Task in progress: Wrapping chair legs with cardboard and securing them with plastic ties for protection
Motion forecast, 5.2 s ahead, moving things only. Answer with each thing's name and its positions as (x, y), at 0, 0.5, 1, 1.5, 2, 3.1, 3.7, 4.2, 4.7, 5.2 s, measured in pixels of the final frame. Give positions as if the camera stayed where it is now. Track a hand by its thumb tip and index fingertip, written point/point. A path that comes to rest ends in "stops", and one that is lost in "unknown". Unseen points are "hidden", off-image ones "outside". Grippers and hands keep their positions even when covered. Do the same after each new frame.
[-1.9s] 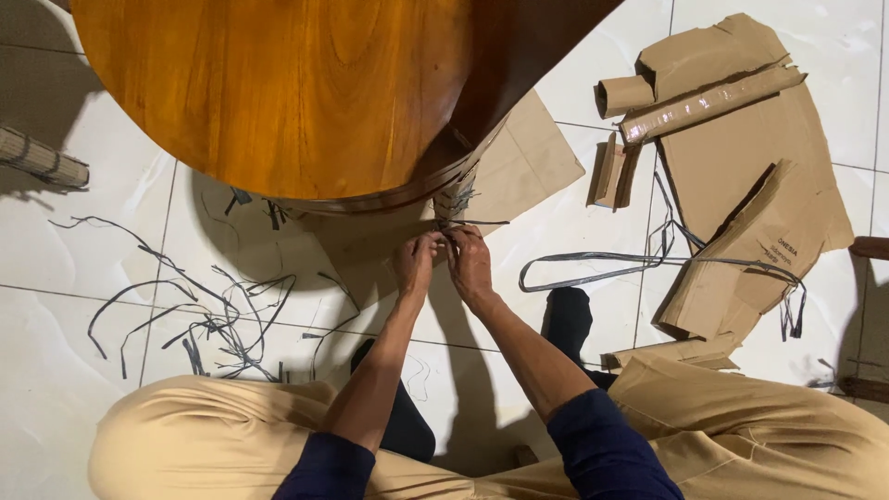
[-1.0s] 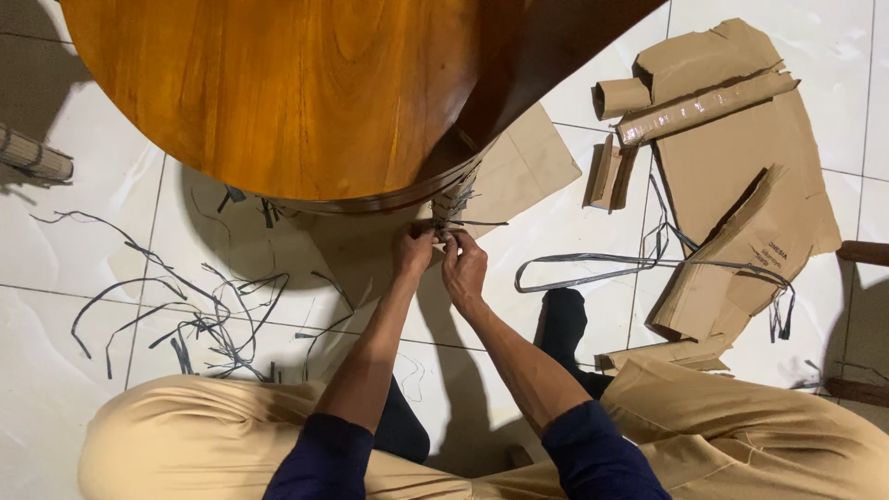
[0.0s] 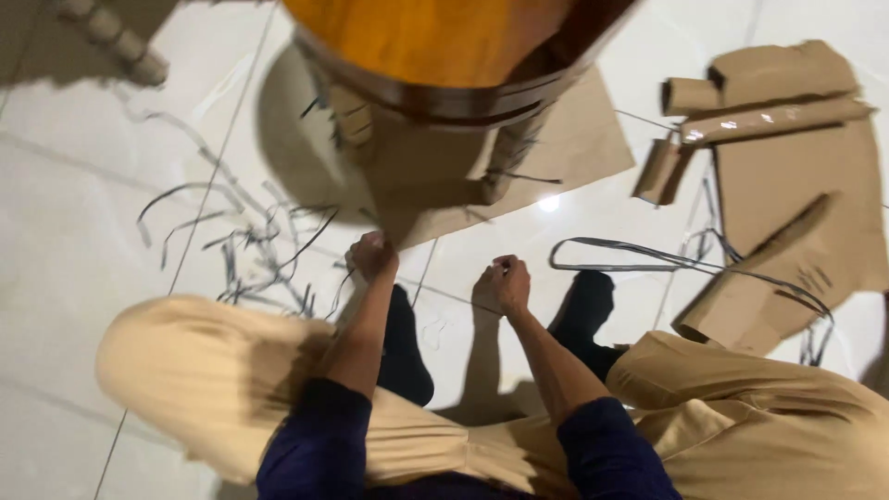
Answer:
dark gray plastic tie: hidden hidden (301, 252) (433, 253) (503, 264) (488, 211) (477, 216) (484, 217) (491, 220) (491, 207)
left hand: (384, 238)/(382, 239) (357, 249)/(338, 237) (343, 236)/(326, 226) (452, 269)/(459, 259) (452, 265)/(460, 258) (445, 216)/(441, 219) (467, 232)/(469, 239) (480, 245)/(477, 254) (501, 236)/(498, 239) (485, 213)/(478, 214)
right hand: (497, 266)/(496, 265) (483, 259)/(487, 249) (480, 262)/(485, 249) (455, 233)/(447, 235) (597, 239)/(585, 227) (526, 191)/(520, 199) (506, 219)/(498, 210) (502, 210)/(495, 213) (496, 228)/(488, 223) (498, 219)/(498, 218)

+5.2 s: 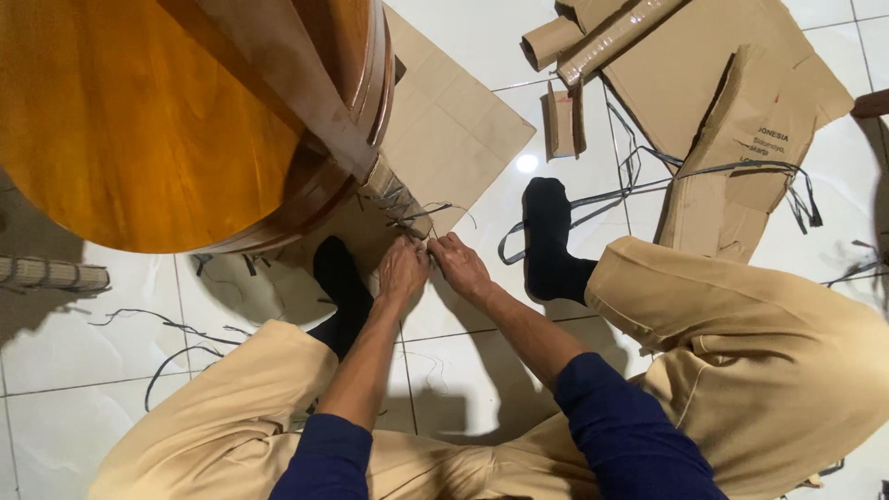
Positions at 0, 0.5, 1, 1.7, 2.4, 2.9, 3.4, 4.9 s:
dark gray plastic tie: (424, 246) (424, 252) (424, 250) (423, 247) (425, 244) (434, 239) (426, 250) (426, 269)
left hand: (421, 255)/(419, 256) (419, 256)/(424, 258) (422, 258)/(418, 256) (411, 252)/(415, 252) (380, 266)/(380, 258) (417, 260)/(426, 267) (414, 261)/(417, 271) (416, 262)/(415, 265)
right hand: (434, 255)/(433, 254) (433, 253)/(428, 254) (432, 254)/(430, 255) (438, 245)/(437, 247) (452, 218)/(458, 222) (458, 209)/(465, 209) (437, 247)/(438, 249) (429, 268)/(432, 277)

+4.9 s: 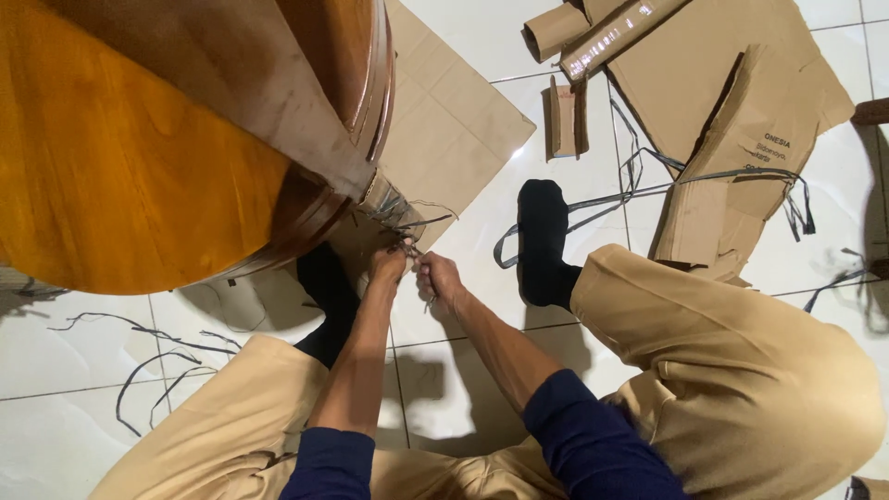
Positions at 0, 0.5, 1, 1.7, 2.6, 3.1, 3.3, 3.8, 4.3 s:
dark gray plastic tie: (415, 256) (419, 252) (418, 239) (414, 237) (415, 237) (416, 238) (416, 236) (418, 239) (411, 233)
left hand: (405, 247)/(404, 250) (407, 251)/(409, 257) (401, 245)/(404, 255) (406, 246)/(405, 249) (407, 246)/(405, 252) (410, 247)/(402, 248) (409, 250)/(404, 251) (410, 249)/(403, 255) (390, 244)/(387, 257)
right hand: (420, 257)/(422, 265) (413, 259)/(415, 262) (417, 243)/(419, 243) (418, 233)/(415, 235) (416, 234)/(413, 239) (417, 235)/(414, 242) (417, 237)/(414, 243) (416, 238)/(415, 243) (428, 223)/(430, 225)

